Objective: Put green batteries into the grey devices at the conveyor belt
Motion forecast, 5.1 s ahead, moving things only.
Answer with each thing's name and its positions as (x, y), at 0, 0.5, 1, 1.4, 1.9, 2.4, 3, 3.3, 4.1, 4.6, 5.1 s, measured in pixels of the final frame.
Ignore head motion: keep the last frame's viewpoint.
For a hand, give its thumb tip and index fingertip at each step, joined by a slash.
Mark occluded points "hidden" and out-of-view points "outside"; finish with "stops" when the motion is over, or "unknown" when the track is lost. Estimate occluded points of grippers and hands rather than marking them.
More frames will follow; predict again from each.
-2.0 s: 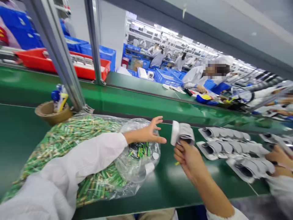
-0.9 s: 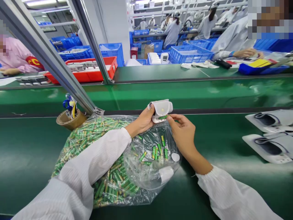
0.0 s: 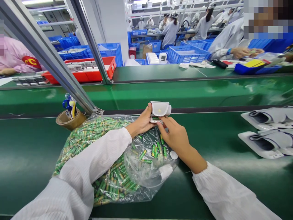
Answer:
grey cuffed device: (160, 111) (158, 110) (158, 111) (153, 106) (152, 106) (160, 110) (163, 110) (162, 111) (164, 110) (162, 112) (162, 112)
grey cuffed device: (262, 144) (262, 144) (262, 144) (262, 144) (262, 144) (262, 144) (262, 144) (262, 144) (262, 144) (267, 129) (194, 110)
green battery: (156, 120) (154, 119) (155, 119) (151, 114) (150, 114) (158, 119) hidden hidden hidden (158, 118) (158, 118)
green battery: hidden hidden hidden (165, 128) (159, 133) (164, 118) (160, 119) (160, 119) (159, 120) stops
left hand: (152, 100)/(162, 104) (151, 100)/(162, 104) (151, 101)/(162, 104) (143, 98)/(155, 102) (143, 98)/(152, 100) (156, 103)/(160, 104) (161, 118)/(161, 107) (161, 118)/(160, 107) (153, 107)/(153, 101) (287, 143)/(256, 122) (213, 121)/(197, 102)
right hand: (159, 123)/(158, 117) (159, 123)/(159, 119) (160, 124)/(157, 118) (165, 129)/(159, 121) (161, 133)/(157, 132) (167, 122)/(165, 116) (164, 120)/(162, 119) (167, 119)/(164, 119) (165, 156)/(158, 140) unknown

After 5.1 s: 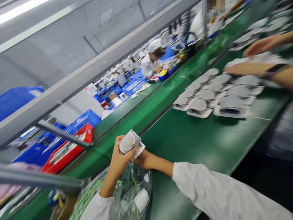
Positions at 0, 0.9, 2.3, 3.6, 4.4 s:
grey cuffed device: (131, 144) (122, 167) (125, 163) (120, 166) (125, 163)
green battery: hidden (135, 163) (125, 173) (121, 177) hidden
green battery: hidden hidden hidden (137, 190) (125, 173)
left hand: (137, 147)/(128, 139) (122, 177)/(115, 165) (122, 174)/(121, 166) (118, 177)/(115, 169) (122, 180)/(117, 168)

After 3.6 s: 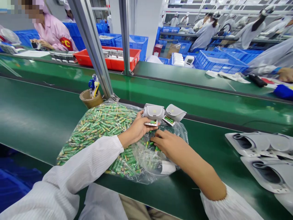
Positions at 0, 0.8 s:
grey cuffed device: (153, 114) (163, 118)
green battery: (151, 143) (163, 127)
left hand: (152, 121)/(148, 111) (160, 130)/(153, 114)
right hand: (158, 144)/(153, 142) (162, 128)/(166, 128)

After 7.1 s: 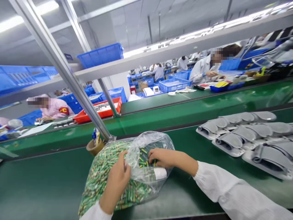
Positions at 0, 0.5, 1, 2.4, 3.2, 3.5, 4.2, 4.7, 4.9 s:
grey cuffed device: (207, 130) (207, 130) (192, 123) (169, 130) stops
left hand: (126, 164)/(127, 153) (201, 135)/(199, 121) (192, 126)/(186, 122) (174, 134)/(167, 126) stops

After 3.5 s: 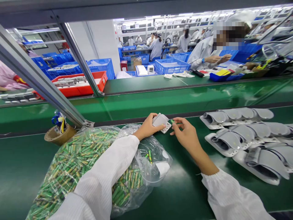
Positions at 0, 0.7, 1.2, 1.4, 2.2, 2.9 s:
green battery: (171, 122) (169, 123) (167, 127) (167, 127) (167, 125) hidden
green battery: hidden hidden hidden hidden (155, 138) (168, 121)
left hand: (166, 127)/(158, 116) (166, 127)/(159, 117) (166, 127)/(159, 116) (166, 126)/(160, 116) (165, 123)/(157, 114) (163, 122)/(158, 112)
right hand: (172, 123)/(173, 121) (167, 124)/(169, 123) (167, 126)/(167, 126) (165, 129)/(167, 132) (158, 141)/(154, 140) (169, 124)/(169, 119)

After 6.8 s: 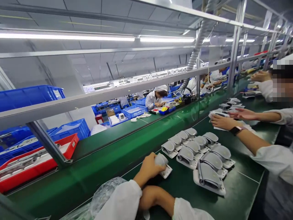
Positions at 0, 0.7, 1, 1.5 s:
grey cuffed device: (163, 164) (130, 172) (129, 173) (132, 174)
small bunch of green batteries: hidden (150, 166) (145, 172) (146, 181)
left hand: (165, 168)/(158, 162) (135, 170)/(128, 165) (136, 172)/(128, 165) (138, 172)/(130, 166)
right hand: outside/(132, 219) (146, 166)/(145, 160) (137, 170)/(142, 166) (141, 178)/(142, 172)

